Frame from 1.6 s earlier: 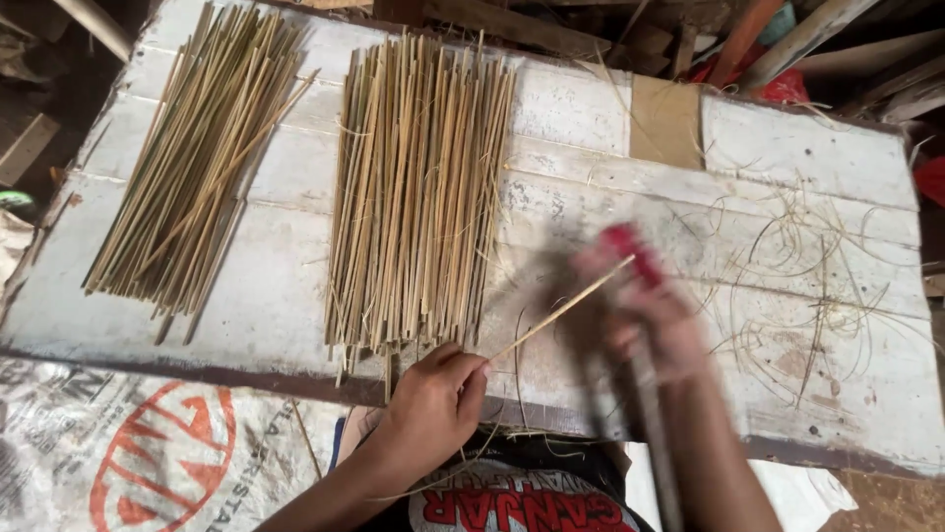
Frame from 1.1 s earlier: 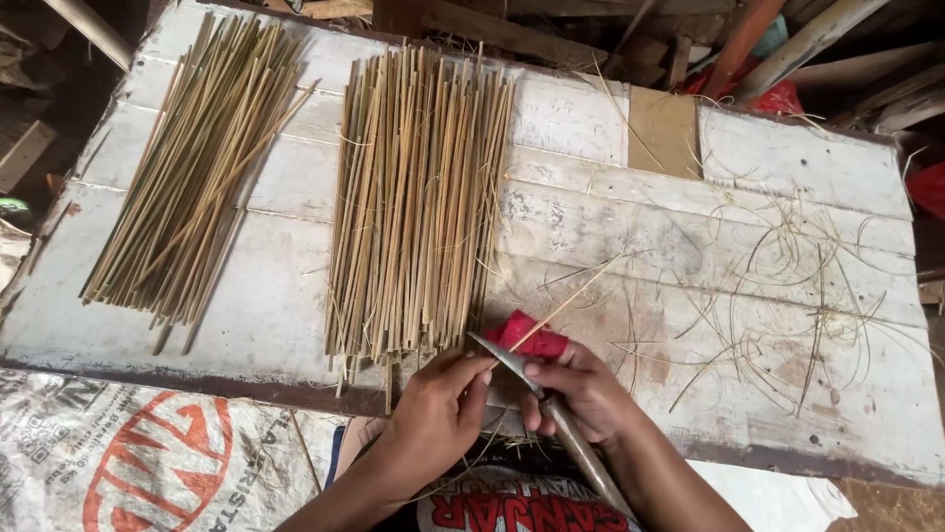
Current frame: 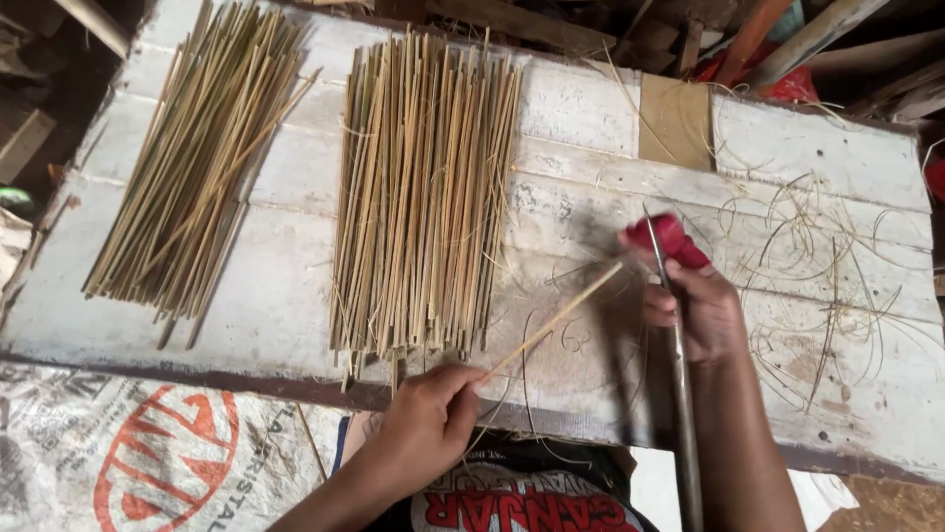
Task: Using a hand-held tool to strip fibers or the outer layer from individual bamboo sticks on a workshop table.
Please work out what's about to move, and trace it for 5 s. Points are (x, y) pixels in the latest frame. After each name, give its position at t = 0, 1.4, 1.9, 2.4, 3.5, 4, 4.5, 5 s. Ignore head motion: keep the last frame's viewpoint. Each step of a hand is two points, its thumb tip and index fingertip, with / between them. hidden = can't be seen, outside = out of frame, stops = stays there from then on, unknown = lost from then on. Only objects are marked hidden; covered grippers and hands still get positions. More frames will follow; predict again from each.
long-handled knife: (678, 347) (593, 405) (601, 390) (634, 394) (602, 402) (660, 390) (658, 386) (712, 357)
thin tan bamboo stick: (505, 362) (515, 360) (485, 367) (467, 368) (450, 377) (339, 370) (586, 331) (581, 327)
left hand: (476, 394)/(493, 383) (480, 391)/(505, 391) (484, 374)/(499, 366) (485, 363)/(491, 363) (470, 360)/(473, 391) (410, 275)/(391, 279) (478, 387)/(485, 385) (460, 407)/(461, 414)
right hand: (640, 283)/(622, 259) (556, 343)/(536, 335) (577, 317)/(552, 296) (614, 312)/(597, 270) (583, 333)/(563, 305) (667, 336)/(658, 284) (639, 319)/(617, 273) (704, 261)/(685, 242)

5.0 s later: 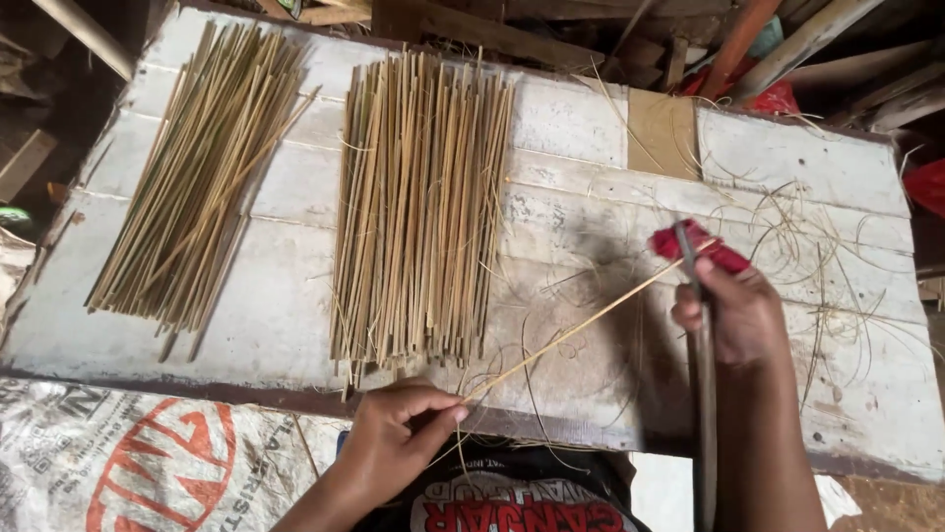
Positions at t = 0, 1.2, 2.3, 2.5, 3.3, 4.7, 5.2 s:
long-handled knife: (703, 355) (554, 418) (556, 403) (591, 383) (475, 253) (667, 364) (653, 380)
thin tan bamboo stick: (576, 328) (532, 335) (521, 326) (527, 324) (340, 147) (388, 268) (415, 253)
left hand: (459, 408)/(460, 415) (489, 372)/(498, 374) (490, 346)/(501, 343) (464, 365)/(470, 371) (207, 248)/(203, 245) (404, 280)/(412, 280) (476, 355)/(486, 350)
right hand: (692, 262)/(674, 244) (527, 366)/(502, 332) (528, 353)/(510, 310) (564, 333)/(542, 303) (411, 182)/(403, 165) (658, 320)/(640, 296) (642, 298)/(608, 297)

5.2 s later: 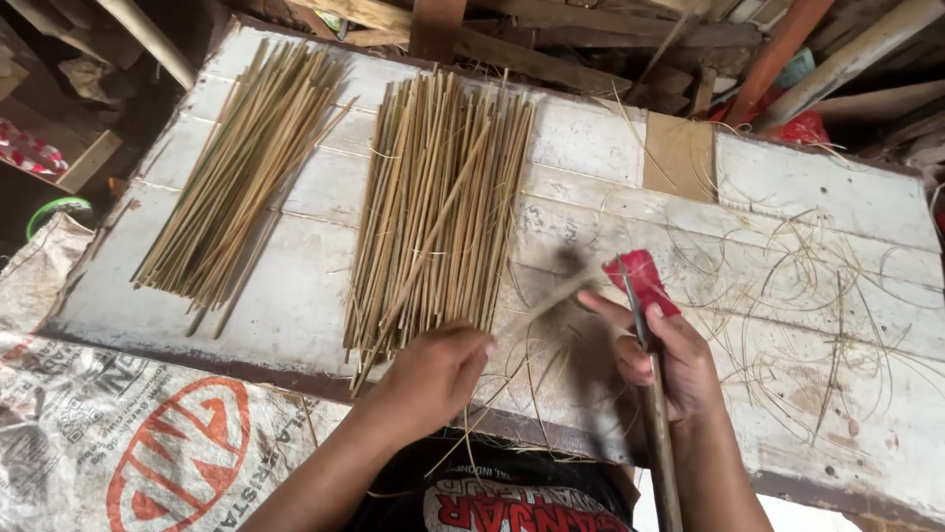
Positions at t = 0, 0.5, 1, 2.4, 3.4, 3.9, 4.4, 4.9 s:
long-handled knife: (656, 392) (621, 417) (578, 426) (741, 397) (635, 422) (587, 442) (580, 430) (599, 439)
thin greenish bamboo stick: (509, 331) (598, 312) (604, 313) (594, 346) (598, 323) (593, 327) (601, 307) (602, 321)
left hand: (481, 354)/(491, 351) (504, 366)/(509, 358) (510, 370)/(516, 374) (468, 409)/(480, 406) (483, 402)/(515, 374) (497, 399)/(515, 391) (502, 373)/(512, 373) (494, 370)/(509, 356)
right hand: (647, 309)/(614, 308) (591, 340)/(583, 330) (555, 363)/(533, 327) (720, 294)/(715, 265) (595, 348)/(573, 312) (552, 379)/(538, 367) (562, 365)/(550, 331) (590, 351)/(586, 325)

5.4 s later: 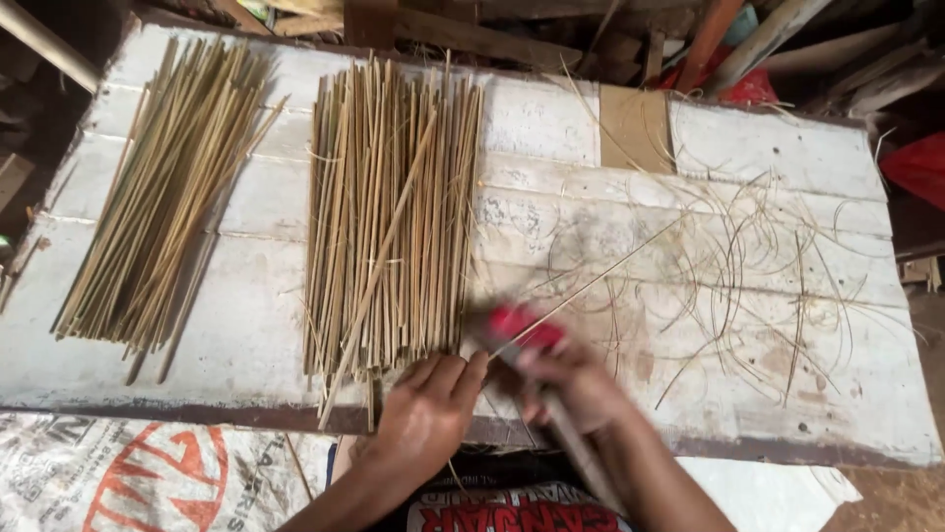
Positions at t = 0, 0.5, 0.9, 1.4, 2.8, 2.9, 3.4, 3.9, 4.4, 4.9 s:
long-handled knife: (561, 418) (582, 424) (550, 427) (634, 398) (639, 393) (621, 392) (700, 353) (654, 391) (556, 421) (576, 404)
thin greenish bamboo stick: (561, 306) (509, 352) (482, 379) (494, 394) (484, 354) (490, 351) (510, 348) (514, 344) (531, 336) (520, 343)
left hand: (459, 368)/(477, 352) (470, 381)/(475, 351) (475, 382)/(485, 387) (490, 397)/(499, 402) (433, 389)/(431, 342) (454, 376)/(465, 364) (454, 388)/(458, 387) (465, 395)/(478, 395) (471, 393)/(486, 384) (477, 394)/(497, 369)
right hand: (538, 344)/(525, 307) (551, 344)/(537, 330) (526, 368)/(514, 368) (615, 318)/(609, 287) (627, 319)/(608, 304) (595, 325)/(574, 287) (674, 282)/(670, 231) (626, 300)/(620, 257) (543, 358)/(527, 310) (539, 343)/(514, 321)

